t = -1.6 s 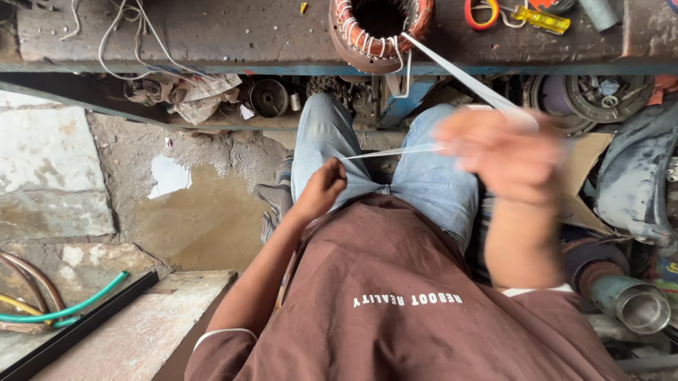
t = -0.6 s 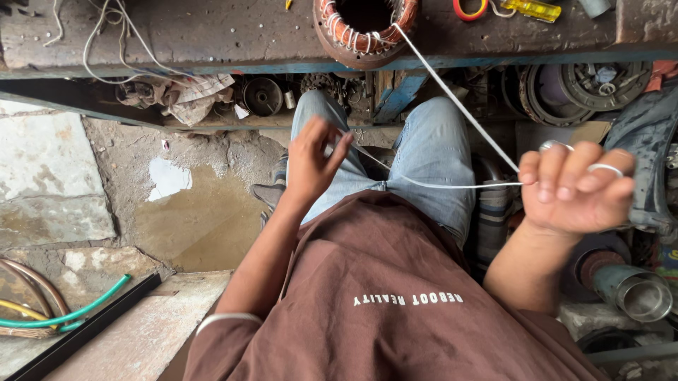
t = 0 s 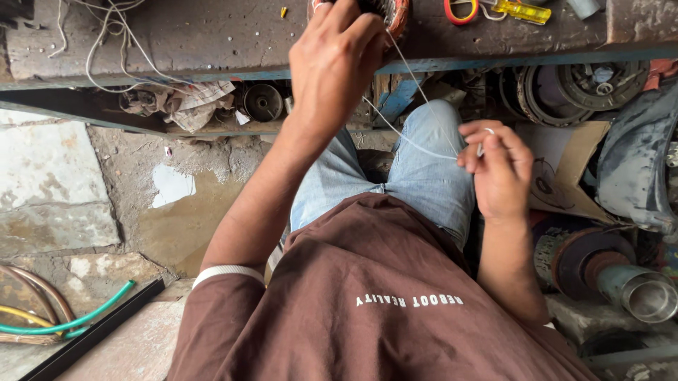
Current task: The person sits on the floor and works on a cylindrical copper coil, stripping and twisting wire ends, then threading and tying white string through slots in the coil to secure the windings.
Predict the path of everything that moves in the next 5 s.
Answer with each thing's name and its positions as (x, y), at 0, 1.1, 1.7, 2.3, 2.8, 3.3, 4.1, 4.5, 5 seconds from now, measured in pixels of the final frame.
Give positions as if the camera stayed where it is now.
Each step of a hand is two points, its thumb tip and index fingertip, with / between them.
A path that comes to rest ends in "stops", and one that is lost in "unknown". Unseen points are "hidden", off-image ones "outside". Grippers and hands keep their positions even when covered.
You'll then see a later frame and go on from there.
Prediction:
white lacing string: (418, 90) (417, 94) (403, 108) (408, 102) (397, 101) (377, 102) (376, 114) (380, 71) (347, 17)
left hand: (383, 37)/(379, 30) (372, 44)/(367, 30) (350, 44)/(342, 4) (352, 48)/(345, 38) (353, 129)/(352, 130) (389, 138)/(396, 148) (392, 198)/(398, 185) (376, 161)/(381, 154) (345, 50)/(347, 45)
right hand: (493, 136)/(474, 142) (449, 146)/(448, 150) (418, 143)/(420, 157) (427, 143)/(421, 154) (423, 144)/(415, 145) (397, 169)/(390, 165) (454, 177)/(414, 139) (444, 141)/(435, 144) (416, 170)/(415, 167)

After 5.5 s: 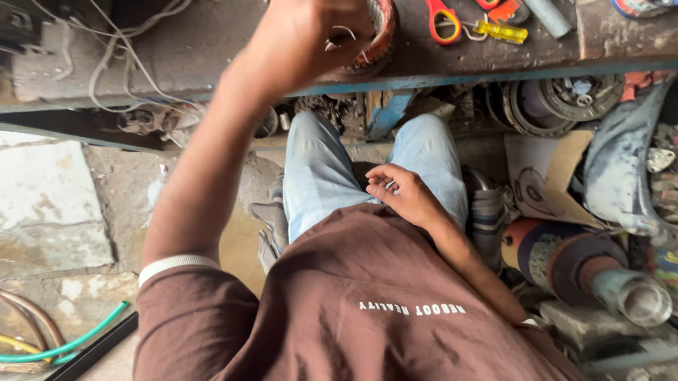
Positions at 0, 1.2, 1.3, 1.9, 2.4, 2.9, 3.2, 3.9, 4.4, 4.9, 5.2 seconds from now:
white lacing string: (344, 32) (337, 18) (349, 57) (350, 46) (358, 64) (391, 154) (397, 163) (351, 143) (300, 116) (282, 112) (310, 117)
left hand: (354, 52)/(357, 38) (345, 52)/(352, 43) (342, 57)/(353, 44) (354, 102)/(353, 94) (366, 91)/(364, 92) (434, 277)/(446, 255) (430, 304)/(446, 277) (365, 217)/(367, 227) (261, 219)/(294, 166) (233, 186)/(266, 155) (264, 152)/(284, 155)
right hand: (372, 188)/(372, 176) (373, 186)/(371, 182) (373, 189)/(370, 186) (378, 182)/(376, 178) (373, 175)/(370, 170) (380, 175)/(387, 138) (438, 137)/(429, 149) (478, 162)/(467, 174) (635, 175)/(566, 179) (451, 187)/(453, 180) (456, 197)/(455, 195)

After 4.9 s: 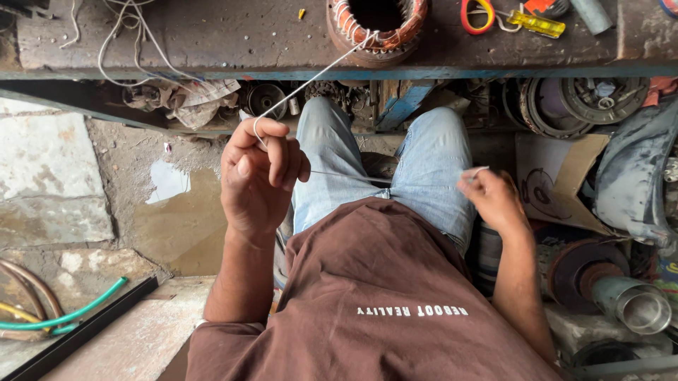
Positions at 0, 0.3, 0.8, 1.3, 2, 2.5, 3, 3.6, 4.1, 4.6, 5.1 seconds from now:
white lacing string: (297, 92) (324, 101) (405, 98) (328, 102) (320, 104) (320, 105) (340, 132) stops
copper wire needle: hidden hidden hidden (431, 160) (392, 169) (391, 166) (389, 87) (394, 61) (390, 48) (384, 45) hidden
left hand: (243, 164)/(278, 135) (276, 132)/(295, 137) (411, 201)/(409, 175) (307, 129)/(314, 139) (382, 168)/(380, 174) (384, 168)/(382, 177) (359, 76)/outside (374, 62)/(352, 4) (377, 62)/(350, 8) (386, 5)/(363, 3) outside
right hand: (461, 185)/(464, 178) (465, 195)/(464, 193) (405, 185)/(404, 182) (446, 173)/(438, 173) (400, 180)/(388, 155) (400, 165)/(399, 162) (406, 116)/(412, 121) (405, 87)/(411, 94) (391, 58)/(399, 69) (384, 53)/(394, 60) (381, 45)/(389, 49)

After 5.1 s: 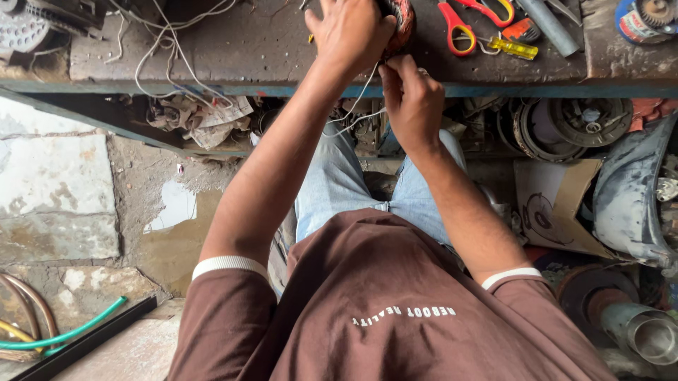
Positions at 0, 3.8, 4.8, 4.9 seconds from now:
white lacing string: (350, 111) hidden (509, 146) (469, 144)
left hand: (392, 22)/(374, 1) (363, 86)/(359, 75) (398, 96)/(397, 76) (396, 96)/(396, 77)

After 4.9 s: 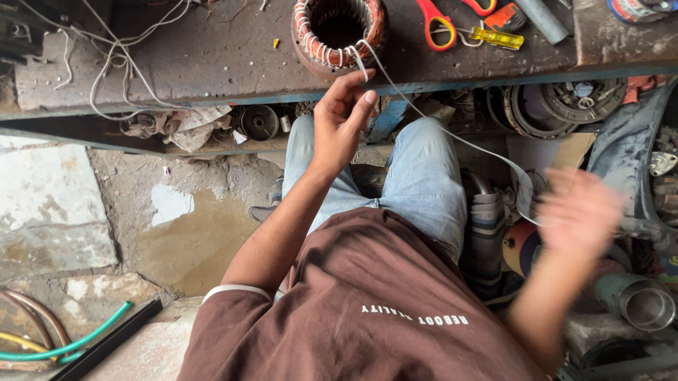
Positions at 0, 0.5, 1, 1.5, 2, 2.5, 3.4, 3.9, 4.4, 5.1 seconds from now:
white lacing string: (456, 138) (386, 99) (388, 86) (396, 97) (396, 94) (407, 104) (401, 105) (371, 97) (359, 132) (391, 110)
left hand: (373, 95)/(372, 73) (369, 101)/(365, 76) (372, 100)/(371, 75) (364, 98)/(351, 59) (370, 104)/(346, 53) (386, 107)/(357, 49) (366, 78)/(335, 35) (384, 153)/(385, 133) (397, 206)/(391, 201) (371, 203)/(373, 187)
right hand: (610, 194)/(578, 185) (418, 143)/(402, 132) (405, 110)/(393, 125) (431, 143)/(423, 162) (436, 146)/(426, 165) (436, 153)/(428, 166) (453, 141)/(451, 166) (406, 184)/(398, 182) (427, 187)/(419, 189) (368, 205)/(366, 205)

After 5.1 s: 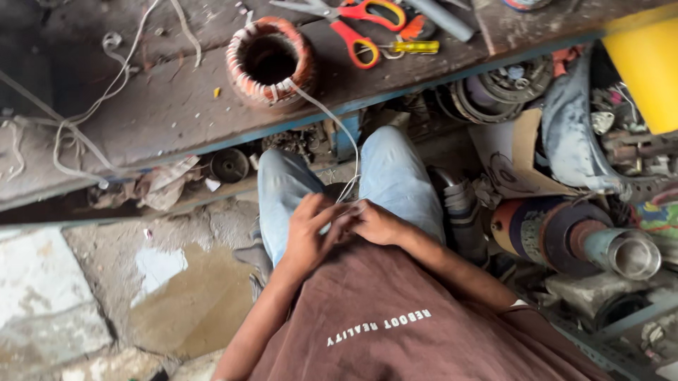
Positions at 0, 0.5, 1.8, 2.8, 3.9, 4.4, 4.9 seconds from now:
white lacing string: (344, 129) (361, 129) (352, 124) (352, 126) (348, 121) (354, 132) (346, 133)
left hand: (342, 220)/(341, 205) (306, 236)/(293, 218) (287, 267)/(297, 275) (287, 274)/(294, 284) (282, 285)/(292, 292) (284, 277)/(293, 286) (292, 287)/(299, 292)
right hand: (343, 222)/(342, 223) (351, 212)/(357, 220) (336, 216)/(337, 215) (364, 206)/(365, 208) (363, 194)/(362, 199) (365, 185)/(362, 193) (374, 191)/(370, 193)

